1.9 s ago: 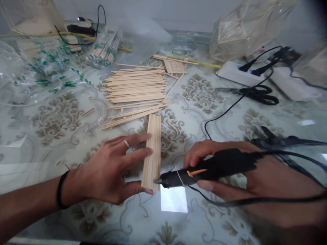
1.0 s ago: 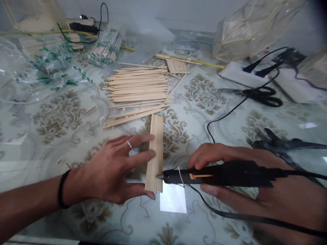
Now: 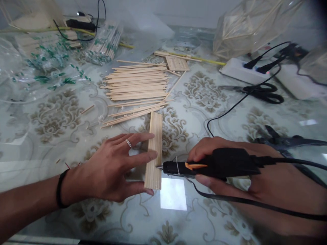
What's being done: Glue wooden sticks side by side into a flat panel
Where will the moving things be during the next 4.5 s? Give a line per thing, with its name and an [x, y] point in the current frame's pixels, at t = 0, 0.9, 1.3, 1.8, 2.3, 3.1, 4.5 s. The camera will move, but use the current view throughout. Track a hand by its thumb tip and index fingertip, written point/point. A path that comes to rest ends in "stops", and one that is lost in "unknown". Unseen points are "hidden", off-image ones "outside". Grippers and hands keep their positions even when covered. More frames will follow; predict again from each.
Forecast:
black hot glue gun with orange trigger: [212, 165] [213, 163] [208, 168] [205, 180] [210, 166] [210, 176] [211, 180]
right hand: [189, 175]/[196, 171] [190, 175]/[195, 172] [188, 178]/[192, 177] [189, 186]/[194, 189] [187, 173]/[193, 175] [192, 179]/[195, 183] [190, 184]/[197, 188]

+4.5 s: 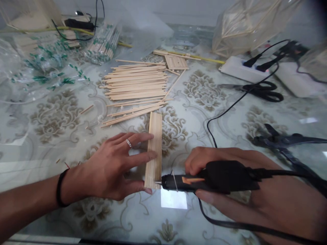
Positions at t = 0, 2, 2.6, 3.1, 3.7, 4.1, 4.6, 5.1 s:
flat panel of wooden sticks: [154, 150] [151, 134] [118, 129] [109, 130] [108, 133] [107, 131] stops
black hot glue gun with orange trigger: [209, 178] [207, 166] [214, 160] [220, 157] [220, 153] [222, 152] [222, 149] [221, 149]
left hand: [152, 191]/[155, 158] [143, 149]/[141, 143] [137, 144]/[138, 140] [132, 137]/[133, 151] [131, 140]/[129, 160] [130, 139]/[130, 156] stops
right hand: [189, 182]/[196, 186] [189, 177]/[193, 171] [192, 167]/[192, 160] [193, 162]/[196, 152] [193, 157]/[194, 148] [193, 156]/[197, 148] [193, 152]/[193, 144] [192, 153]/[194, 144]

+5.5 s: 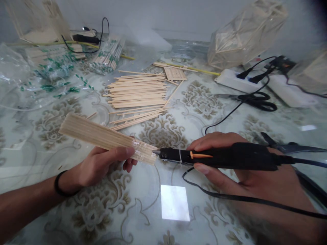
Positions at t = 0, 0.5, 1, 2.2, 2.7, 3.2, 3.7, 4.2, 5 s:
flat panel of wooden sticks: [108, 139] [108, 139] [108, 138] [112, 139] [117, 141] [109, 136] stops
black hot glue gun with orange trigger: [218, 157] [217, 156] [215, 155] [205, 169] [205, 168] [218, 155] [215, 155] [214, 156] [221, 160]
left hand: [132, 149]/[131, 164] [132, 148]/[131, 163] [132, 149]/[130, 164] [132, 159]/[128, 168] [136, 164]/[131, 170] [137, 147]/[127, 169] [133, 144]/[128, 170] [136, 149]/[127, 173] [138, 150]/[125, 174]
right hand: [194, 158]/[193, 152] [192, 158]/[193, 151] [193, 157]/[193, 152] [187, 169]/[187, 165] [186, 171]/[187, 164] [194, 158]/[192, 153] [191, 159]/[189, 154] [192, 159]/[193, 154] [198, 161]/[196, 158]

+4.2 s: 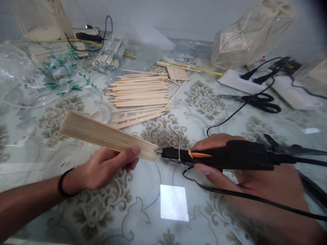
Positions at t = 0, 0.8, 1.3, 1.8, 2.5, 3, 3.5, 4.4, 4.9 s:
flat panel of wooden sticks: [110, 136] [111, 135] [112, 136] [113, 135] [132, 132] [135, 134] stops
black hot glue gun with orange trigger: [217, 156] [224, 160] [223, 163] [221, 162] [206, 171] [203, 171] [204, 170] [206, 174] [207, 176]
left hand: [139, 147]/[129, 172] [140, 149]/[128, 172] [143, 150]/[126, 173] [145, 152]/[134, 168] [140, 145]/[139, 156] [142, 146]/[136, 160] [144, 151]/[137, 164] [142, 145]/[137, 159] [141, 144]/[136, 158]
right hand: [195, 159]/[196, 154] [201, 161]/[198, 158] [197, 163]/[198, 160] [196, 161]/[197, 161] [189, 170]/[188, 165] [187, 168]/[186, 162] [188, 166]/[186, 160] [187, 176]/[188, 168] [186, 179]/[189, 172]

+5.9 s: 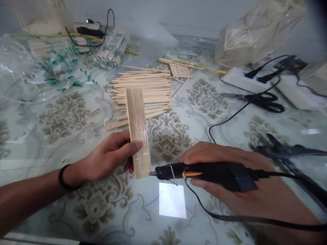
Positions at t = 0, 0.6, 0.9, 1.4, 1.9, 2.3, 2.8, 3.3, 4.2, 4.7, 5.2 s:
flat panel of wooden sticks: [138, 133] [141, 135] [141, 135] [143, 138] [145, 142] [148, 151] [147, 158] [145, 164] [145, 165] [145, 166] [146, 161]
black hot glue gun with orange trigger: [206, 174] [202, 170] [203, 165] [206, 162] [210, 159] [218, 153] [224, 151] [226, 145] [237, 142] [217, 154] [215, 169]
left hand: [144, 143]/[138, 158] [148, 148]/[139, 162] [148, 149]/[139, 163] [148, 152]/[138, 166] [150, 158]/[139, 171] [151, 166]/[139, 179] [150, 172]/[135, 181] [147, 178]/[132, 183] [148, 179]/[132, 187] [149, 178]/[133, 182] [151, 177]/[145, 176]
right hand: [187, 177]/[189, 171] [186, 170]/[187, 165] [186, 169]/[186, 160] [187, 164]/[187, 157] [189, 161]/[188, 151] [196, 155]/[192, 148] [199, 153]/[195, 145] [200, 147]/[202, 139] [209, 141]/[214, 136] [196, 156]/[200, 147] [194, 168]/[197, 162]

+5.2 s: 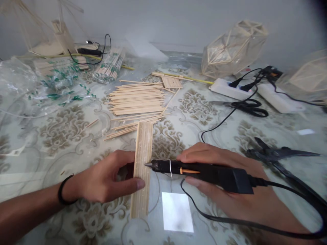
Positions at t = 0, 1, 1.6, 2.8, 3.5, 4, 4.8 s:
flat panel of wooden sticks: [142, 169] [142, 161] [142, 164] [140, 171] [140, 165] [138, 165] [141, 159]
black hot glue gun with orange trigger: [202, 174] [203, 175] [209, 166] [204, 166] [204, 174] [219, 165] [203, 167]
left hand: [146, 184]/[141, 184] [145, 170]/[148, 177] [144, 173]/[145, 178] [146, 177]/[145, 177] [143, 166]/[142, 153] [143, 165]/[141, 154] [146, 158]/[142, 156]
right hand: [185, 174]/[186, 168] [183, 176]/[184, 170] [185, 169]/[186, 158] [184, 169]/[185, 162] [184, 175]/[186, 168] [194, 168]/[194, 159] [186, 171]/[187, 164]

